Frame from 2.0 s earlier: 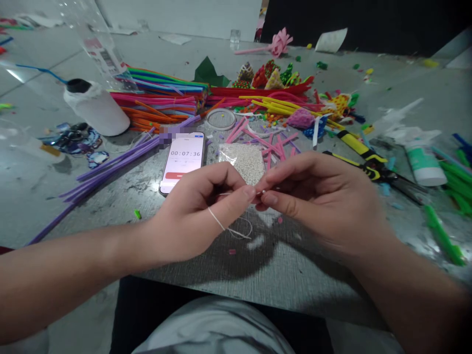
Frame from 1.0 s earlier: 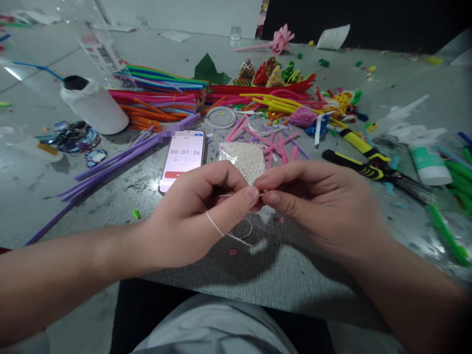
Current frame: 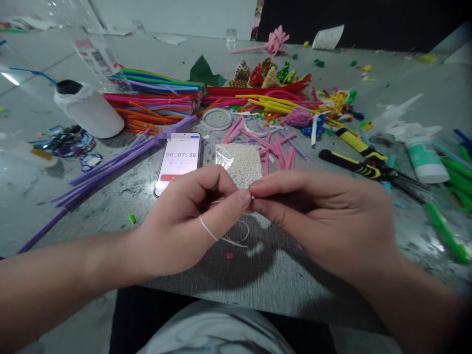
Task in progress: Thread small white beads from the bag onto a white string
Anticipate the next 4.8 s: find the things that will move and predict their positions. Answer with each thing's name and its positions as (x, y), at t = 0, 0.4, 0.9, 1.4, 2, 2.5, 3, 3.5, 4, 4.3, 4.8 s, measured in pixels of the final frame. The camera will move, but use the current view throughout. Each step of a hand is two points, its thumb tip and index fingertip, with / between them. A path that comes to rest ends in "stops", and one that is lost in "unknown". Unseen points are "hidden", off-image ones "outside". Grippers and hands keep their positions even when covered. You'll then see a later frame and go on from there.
white string: (220, 238) (221, 231) (224, 223) (222, 219) (214, 209) (254, 178) (288, 169) (229, 252) (228, 219) (232, 222) (213, 238)
left hand: (251, 194)/(234, 214) (253, 190)/(234, 209) (260, 192)/(249, 209) (260, 191)/(245, 202) (254, 183)/(239, 195) (245, 188)/(232, 199) (244, 193)/(235, 199) (277, 235)/(280, 179) (260, 173)/(250, 212) (265, 182)/(241, 220) (274, 196)/(273, 179)
right hand: (248, 204)/(249, 198) (255, 196)/(252, 183) (264, 198)/(244, 199) (269, 191)/(262, 191) (292, 180)/(290, 176) (337, 125)/(323, 144) unknown

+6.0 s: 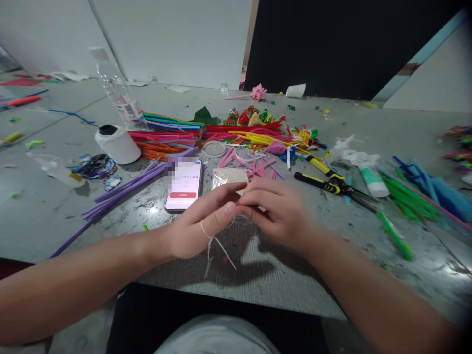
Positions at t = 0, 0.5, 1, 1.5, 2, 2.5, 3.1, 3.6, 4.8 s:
white string: (212, 238) (224, 227) (221, 227) (221, 227) (223, 224) (219, 219) (219, 220) (219, 220) (212, 236)
left hand: (238, 203)/(252, 190) (244, 198)/(231, 217) (244, 200)/(232, 213) (245, 202)/(238, 213) (243, 200)/(238, 211) (239, 195)/(232, 206) (240, 199)/(234, 210) (241, 199)/(233, 211) (233, 209)/(231, 215)
right hand: (237, 209)/(242, 214) (236, 216)/(240, 219) (247, 202)/(249, 207) (246, 194)/(249, 204) (244, 190)/(260, 210) (251, 213)/(252, 215) (241, 213)/(240, 219) (242, 212)/(240, 216) (243, 199)/(242, 197)

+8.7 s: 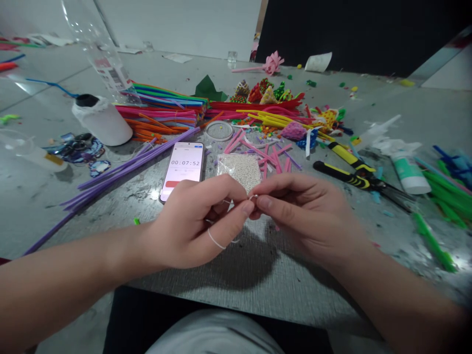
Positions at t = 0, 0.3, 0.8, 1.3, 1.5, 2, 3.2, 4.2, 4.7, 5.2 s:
white string: (216, 241) (216, 243) (216, 245) (217, 241) (216, 237) (219, 233) (218, 228) stops
left hand: (247, 209)/(244, 215) (246, 209)/(244, 216) (244, 212)/(240, 220) (249, 210)/(246, 203) (253, 210)/(249, 208) (244, 206)/(246, 204) (246, 200)/(249, 197) (242, 201)/(246, 195) (245, 201)/(250, 197) (247, 199)/(248, 199)

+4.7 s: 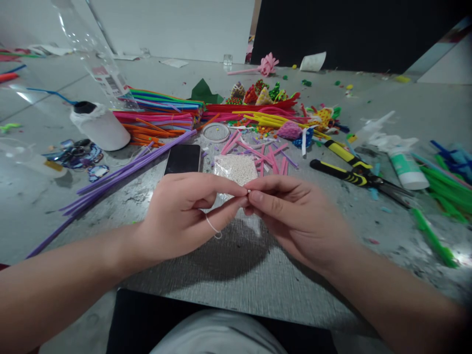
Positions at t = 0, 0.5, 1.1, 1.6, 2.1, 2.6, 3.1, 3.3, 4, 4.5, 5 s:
small white bead: (249, 191) (247, 191) (248, 196) (248, 201) hidden hidden hidden hidden (252, 197) stops
left hand: (239, 201)/(244, 197) (240, 199)/(242, 199) (242, 206)/(241, 205) (243, 208)/(242, 206) (247, 205)/(244, 208) (249, 203)/(241, 204) (248, 207)/(240, 207) (246, 204)/(242, 204) (244, 203)/(242, 204) (246, 204)/(247, 207) (246, 203)/(247, 206)
right hand: (248, 196)/(249, 188) (247, 195)/(248, 187) (244, 199)/(245, 191) (247, 206)/(247, 201) (250, 201)/(250, 196) (251, 205)/(252, 195) (250, 199)/(249, 193) (250, 199)/(250, 193) (247, 200)/(248, 190) (253, 197)/(246, 190) (253, 195)/(243, 193)

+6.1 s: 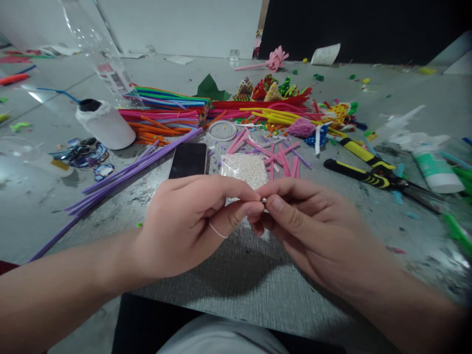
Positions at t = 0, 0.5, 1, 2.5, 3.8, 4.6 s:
right hand: (263, 199)/(259, 197) (259, 207)/(257, 195) stops

